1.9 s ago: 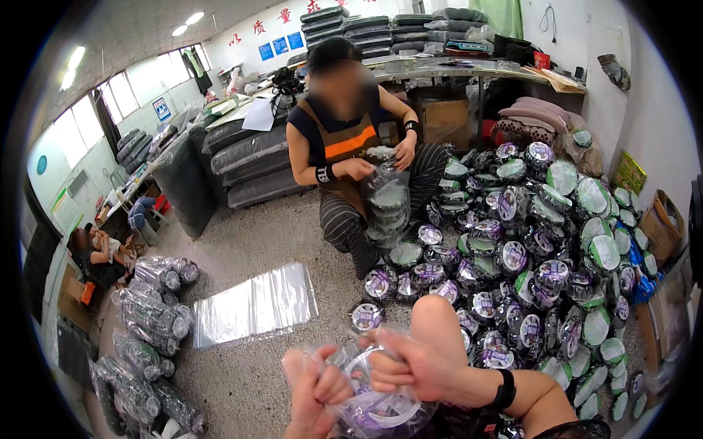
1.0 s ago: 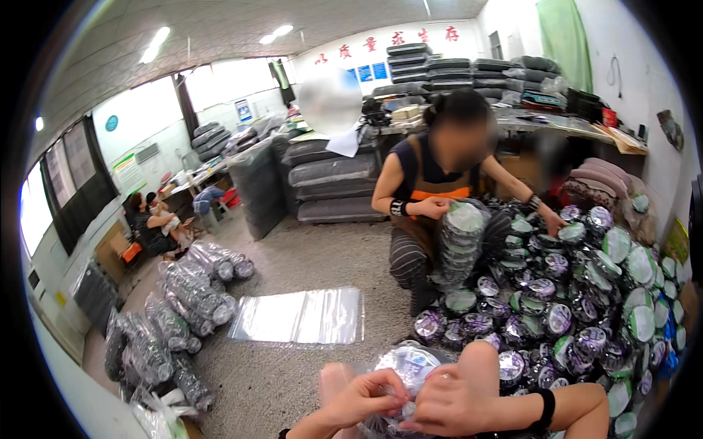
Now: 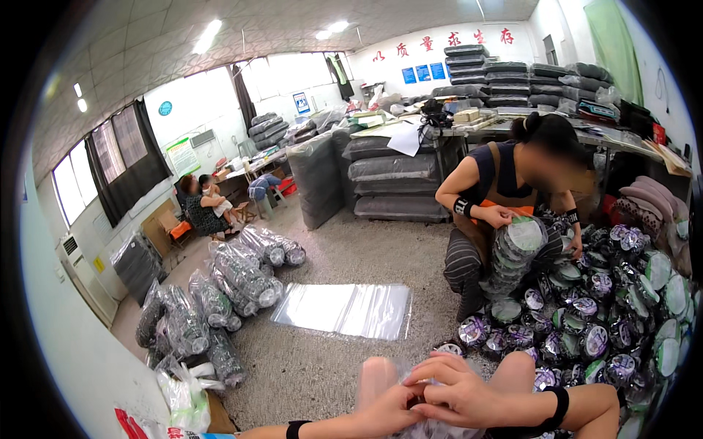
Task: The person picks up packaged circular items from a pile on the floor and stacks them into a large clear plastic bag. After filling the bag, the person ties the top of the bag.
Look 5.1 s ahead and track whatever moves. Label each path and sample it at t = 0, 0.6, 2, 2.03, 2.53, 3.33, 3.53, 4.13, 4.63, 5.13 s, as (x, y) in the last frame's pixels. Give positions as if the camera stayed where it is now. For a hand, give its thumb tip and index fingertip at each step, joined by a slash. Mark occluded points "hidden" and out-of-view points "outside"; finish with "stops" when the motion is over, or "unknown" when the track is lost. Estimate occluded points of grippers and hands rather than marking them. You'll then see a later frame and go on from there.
clear plastic bag filled with round packages: (437, 406) (418, 401) (513, 401) (516, 398) (506, 385) (498, 379) (468, 372) (456, 386) (470, 415) (458, 427)
left hand: (431, 407)/(437, 399) (427, 375)/(430, 371) (467, 333)/(448, 328) (467, 327)/(450, 322) (444, 270)/(449, 279) (394, 339)/(381, 315) (401, 376)/(401, 373) (398, 344)/(397, 334) (425, 339)/(436, 333) (450, 340)/(457, 339)
right hand: (424, 406)/(433, 398) (445, 388)/(445, 344) (580, 400)/(579, 385) (579, 399)/(577, 387) outside/(597, 438) (475, 280)/(477, 272) (438, 289)/(438, 281) (438, 358)/(452, 323) (480, 324)/(484, 327) (494, 338)/(502, 323)

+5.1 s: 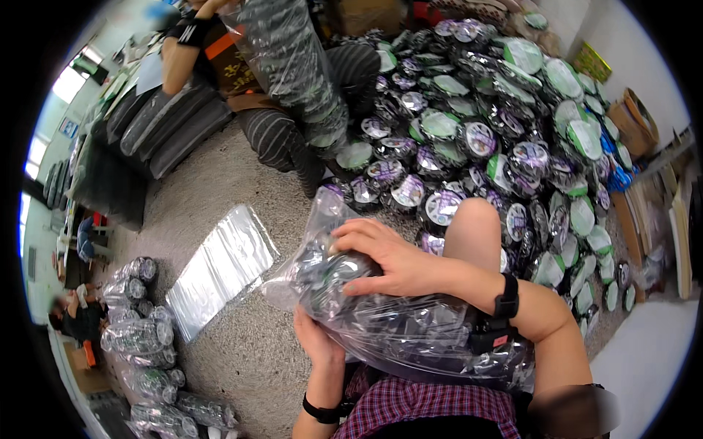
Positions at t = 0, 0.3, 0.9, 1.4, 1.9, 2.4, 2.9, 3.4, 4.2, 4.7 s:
clear plastic bag filled with round packages: (401, 318) (404, 306) (408, 275) (374, 274) (227, 289) (119, 303) stops
large clear plastic bag: (339, 326) (339, 326) (339, 326) (339, 326) (339, 326) (339, 326) (358, 317) (331, 322) (309, 306) (429, 295)
left hand: (298, 301)/(306, 286) (295, 295)/(302, 278) (318, 345)/(367, 319) (338, 350)/(366, 335) (201, 426)/(200, 399) (287, 377)/(288, 368) (318, 330)/(330, 329) (319, 325)/(334, 323) (276, 350)/(276, 346) (313, 320)/(325, 317)
right hand: (347, 288)/(341, 248) (381, 254)/(376, 226) (375, 259)/(358, 216) (431, 375)/(387, 350) (392, 377)/(361, 341) (311, 361)/(308, 346) (362, 313)/(366, 297) (343, 325)/(352, 318) (388, 252)/(388, 240) (493, 319)/(484, 311)

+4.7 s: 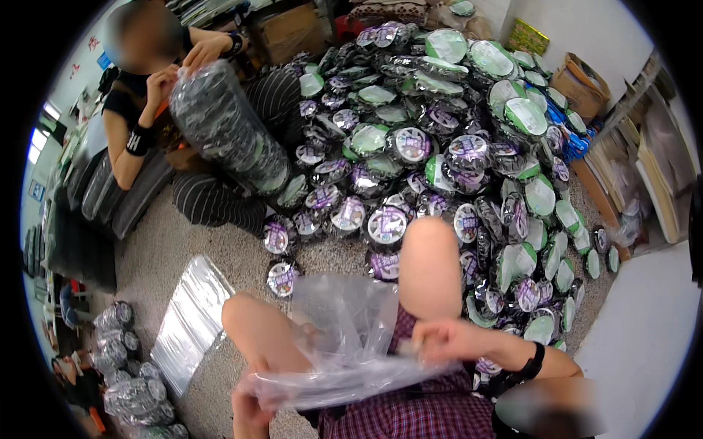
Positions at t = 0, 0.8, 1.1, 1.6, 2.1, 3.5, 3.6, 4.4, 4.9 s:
large clear plastic bag: (343, 346) (302, 220) (301, 217) (340, 201) (384, 250) (273, 344) (277, 357) (324, 269) (398, 288)
stack of round seaweed packages: hidden (378, 223) (372, 258) (398, 162) (362, 341) (365, 301) (375, 247) (338, 263) (374, 281)
left hand: (248, 377)/(262, 372) (241, 311)/(249, 321) (243, 309)/(249, 315) (277, 285)/(280, 279) (339, 289)/(360, 294) (265, 342)/(274, 333) (248, 342)/(264, 333) (361, 307)/(386, 289) (419, 349)/(443, 344)
right hand: (424, 357)/(414, 350) (399, 231)/(398, 216) (388, 271)/(384, 255) (407, 193)/(432, 161) (472, 198)/(475, 163) (413, 331)/(399, 284) (410, 302)/(390, 267) (342, 251)/(328, 234) (382, 293)/(380, 279)

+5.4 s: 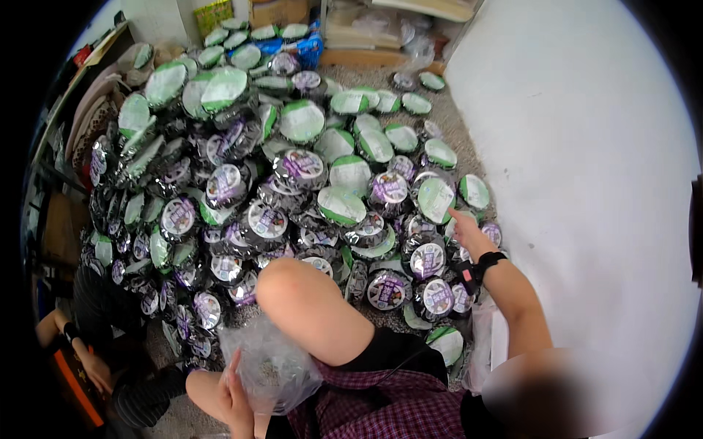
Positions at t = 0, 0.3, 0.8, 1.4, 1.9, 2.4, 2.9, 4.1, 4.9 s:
large clear plastic bag: (269, 364) (272, 375) (279, 384) (281, 368) (269, 364) (244, 412) (284, 438) (195, 361) (206, 357)
stack of round seaweed packages: (342, 205) (342, 205) (351, 224) (341, 195) (439, 187) (278, 260) (284, 417) hidden hidden
stack of round seaweed packages: hidden hidden hidden hidden hidden hidden hidden (325, 189) (346, 177)
left hand: (231, 373)/(234, 356) (231, 376)/(235, 365) (254, 392)/(255, 379) (252, 368)/(254, 357) (231, 365)/(235, 356) (187, 432)/(198, 411) outside/(352, 429) (157, 419)/(153, 401) (138, 432)/(134, 390)
right hand: (445, 211)/(453, 211) (425, 264)/(439, 241) (354, 231)/(370, 217) (342, 197)/(342, 206) (445, 191)/(445, 191) (370, 262)/(339, 268) (289, 420)/(281, 411) (331, 197)/(343, 180) (355, 168)/(362, 168)

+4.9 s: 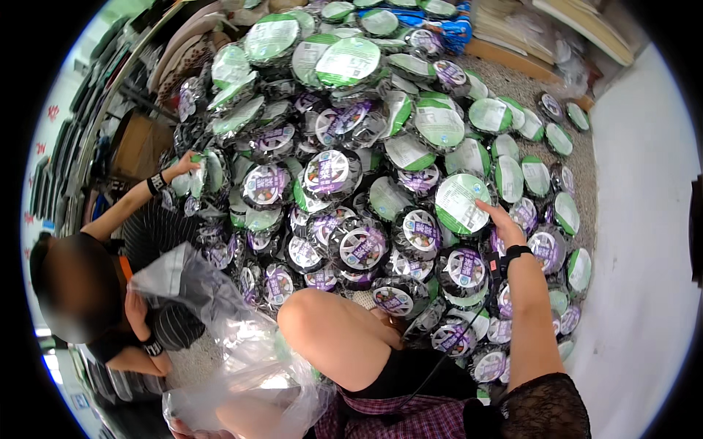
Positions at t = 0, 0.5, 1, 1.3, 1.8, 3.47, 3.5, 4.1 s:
large clear plastic bag: (258, 390) outside outside outside (307, 409) outside outside outside
stack of round seaweed packages: (464, 205) (448, 236) outside (294, 410) hidden hidden hidden hidden
stack of round seaweed packages: hidden hidden hidden hidden (353, 260) outside outside outside
left hand: (176, 438)/(180, 407) outside outside outside (285, 399)/(282, 386) outside outside unknown
right hand: (477, 202)/(482, 198) (462, 242)/(484, 220) outside/(265, 436) (296, 407)/(313, 378) (353, 257)/(369, 224) outside outside outside

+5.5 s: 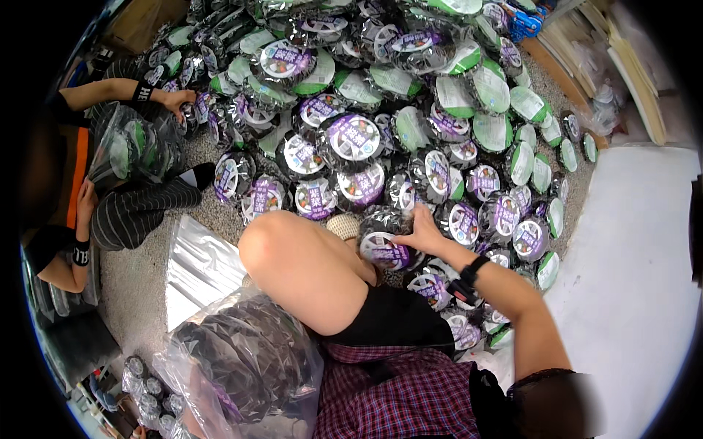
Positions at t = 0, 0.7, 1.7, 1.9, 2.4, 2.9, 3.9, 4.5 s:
large clear plastic bag: (247, 368) (259, 423) outside outside outside hidden outside outside
stack of round seaweed packages: (388, 241) (445, 159) outside outside outside outside outside hidden
left hand: (220, 400)/(213, 383) outside/(227, 433) unknown
right hand: (394, 240)/(412, 212) (462, 176)/(443, 177) outside unknown

